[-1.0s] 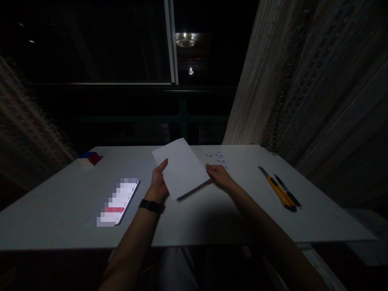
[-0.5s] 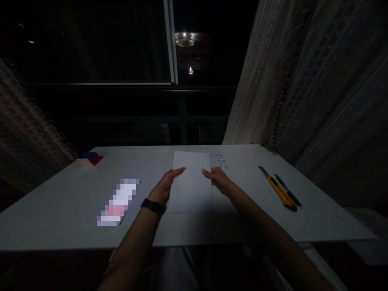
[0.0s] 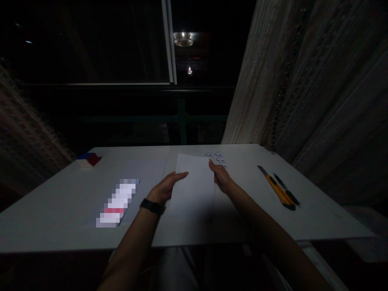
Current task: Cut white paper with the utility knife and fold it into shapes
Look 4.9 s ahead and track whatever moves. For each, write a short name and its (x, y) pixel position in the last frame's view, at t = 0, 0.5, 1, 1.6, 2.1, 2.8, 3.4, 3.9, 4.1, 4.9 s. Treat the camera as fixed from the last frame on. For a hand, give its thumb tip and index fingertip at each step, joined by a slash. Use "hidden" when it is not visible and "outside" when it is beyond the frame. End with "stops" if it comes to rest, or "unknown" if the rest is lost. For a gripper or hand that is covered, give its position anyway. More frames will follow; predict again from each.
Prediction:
folded white paper sheet: (193, 186) (195, 189) (195, 189) (193, 182) (198, 172) (193, 172) (191, 173) (192, 172) (192, 170) (196, 172)
left hand: (189, 174)/(193, 174) (191, 177)/(194, 176) (190, 177)/(194, 177) (184, 166)/(191, 171) (184, 166)/(188, 169) (178, 164)/(180, 167) (176, 165)/(175, 162) (176, 164)/(175, 159) (176, 163)/(175, 158) (181, 165)/(180, 158)

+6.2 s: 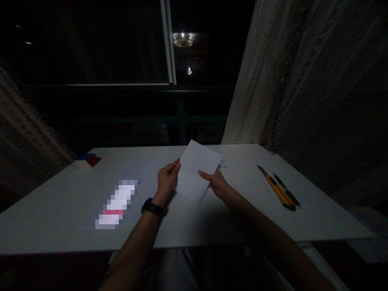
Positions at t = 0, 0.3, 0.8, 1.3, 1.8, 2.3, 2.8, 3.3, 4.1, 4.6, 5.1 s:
folded white paper sheet: (198, 171) (197, 171) (198, 171) (195, 170) (192, 168) (191, 168) (190, 165) (189, 164) (184, 164) (188, 167) (193, 173)
left hand: (180, 165)/(180, 160) (179, 165)/(179, 159) (182, 165)/(180, 159) (177, 164)/(176, 158) (174, 163)/(173, 158) (174, 164)/(173, 159) (173, 162)/(171, 157) (173, 162)/(170, 157) (169, 162)/(166, 158) (172, 163)/(170, 158) (178, 165)/(176, 160)
right hand: (200, 173)/(201, 166) (200, 173)/(200, 166) (200, 173)/(201, 166) (197, 175)/(197, 171) (196, 175)/(196, 177) (198, 173)/(199, 179) (195, 180)/(195, 182) (197, 174)/(198, 179) (194, 178)/(198, 187) (197, 174)/(198, 179) (202, 171)/(203, 169)

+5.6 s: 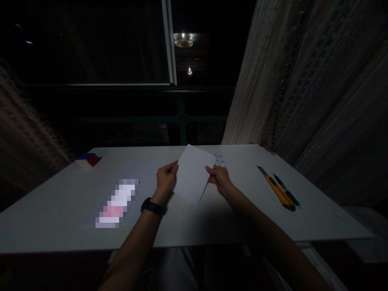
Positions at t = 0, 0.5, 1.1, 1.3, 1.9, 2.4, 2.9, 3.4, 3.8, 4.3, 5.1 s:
folded white paper sheet: (194, 174) (193, 175) (192, 176) (192, 174) (194, 170) (195, 171) (195, 174) (193, 177) (192, 178) (191, 174) (184, 165)
left hand: (178, 166)/(177, 161) (178, 167)/(179, 162) (177, 166)/(178, 162) (176, 165)/(176, 160) (178, 165)/(176, 160) (180, 165)/(178, 160) (179, 167)/(178, 162) (178, 168)/(178, 164) (178, 168)/(178, 164) (175, 166)/(174, 162) (168, 164)/(165, 161)
right hand: (205, 168)/(207, 170) (211, 163)/(214, 169) (213, 161)/(211, 169) (203, 167)/(205, 174) (204, 166)/(203, 170) (204, 168)/(203, 166) (208, 167)/(212, 167) (211, 168)/(217, 168) (213, 164)/(217, 168) (211, 162)/(208, 169) (191, 178)/(198, 186)

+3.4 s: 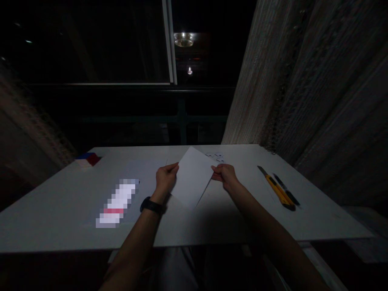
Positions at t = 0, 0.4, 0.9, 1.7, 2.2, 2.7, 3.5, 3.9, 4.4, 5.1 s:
folded white paper sheet: (193, 177) (192, 178) (191, 173) (184, 165) (182, 162) (197, 171) (200, 199) (200, 222) (202, 206) (201, 218)
left hand: (179, 167)/(178, 163) (178, 167)/(178, 164) (175, 165)/(174, 161) (168, 164)/(165, 160) (166, 162)/(163, 158) (181, 166)/(179, 164) (189, 174)/(190, 168) (199, 196)/(185, 194) (194, 184)/(186, 188) (196, 183)/(192, 186)
right hand: (211, 168)/(217, 168) (213, 164)/(217, 168) (211, 162)/(208, 168) (192, 178)/(198, 185) (196, 170)/(199, 183) (205, 165)/(206, 169) (205, 175)/(215, 181) (198, 189)/(205, 189) (204, 182)/(209, 185) (202, 193)/(203, 193)

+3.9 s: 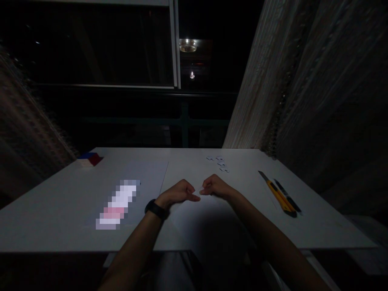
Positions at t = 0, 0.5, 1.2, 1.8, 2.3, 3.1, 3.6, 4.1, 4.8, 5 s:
folded white paper sheet: (201, 226) (203, 210) (202, 222) (201, 216) (209, 211) (211, 233) (237, 219) (218, 224) (206, 203) (197, 177)
yellow utility knife: (279, 196) (279, 196) (279, 196) (279, 196) (279, 196) (279, 196) (279, 196) (279, 196) (279, 196) (277, 186)
left hand: (201, 200)/(186, 197) (196, 188)/(188, 190) (198, 186)/(194, 189) (192, 180)/(188, 184) (193, 177)/(190, 181) (200, 202)/(200, 205) (196, 192)/(198, 195) (205, 197)/(202, 199) (193, 176)/(194, 179) (187, 162)/(191, 159)
right hand: (200, 193)/(207, 192) (206, 185)/(211, 188) (204, 196)/(205, 197) (227, 195)/(227, 197) (223, 179)/(219, 178) (207, 202)/(208, 203) (232, 193)/(235, 197) (215, 203)/(215, 204) (275, 181)/(275, 187) (275, 188)/(279, 190)

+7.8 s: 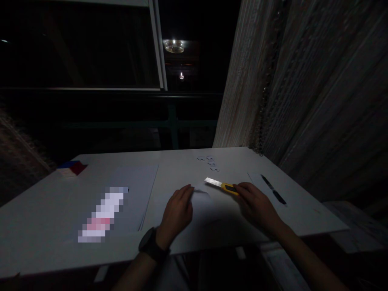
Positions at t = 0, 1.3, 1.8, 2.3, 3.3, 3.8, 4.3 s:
yellow utility knife: (227, 188) (229, 205) (227, 206) (226, 207) (227, 211) (231, 214) (224, 211)
left hand: (188, 204)/(196, 188) (208, 199)/(211, 187) (212, 203)/(215, 189) unknown
right hand: (240, 197)/(233, 188) (236, 208)/(228, 203) (227, 212)/(221, 202) (224, 212)/(220, 204) (229, 213)/(223, 208) (235, 215)/(228, 205) (230, 214)/(224, 206)

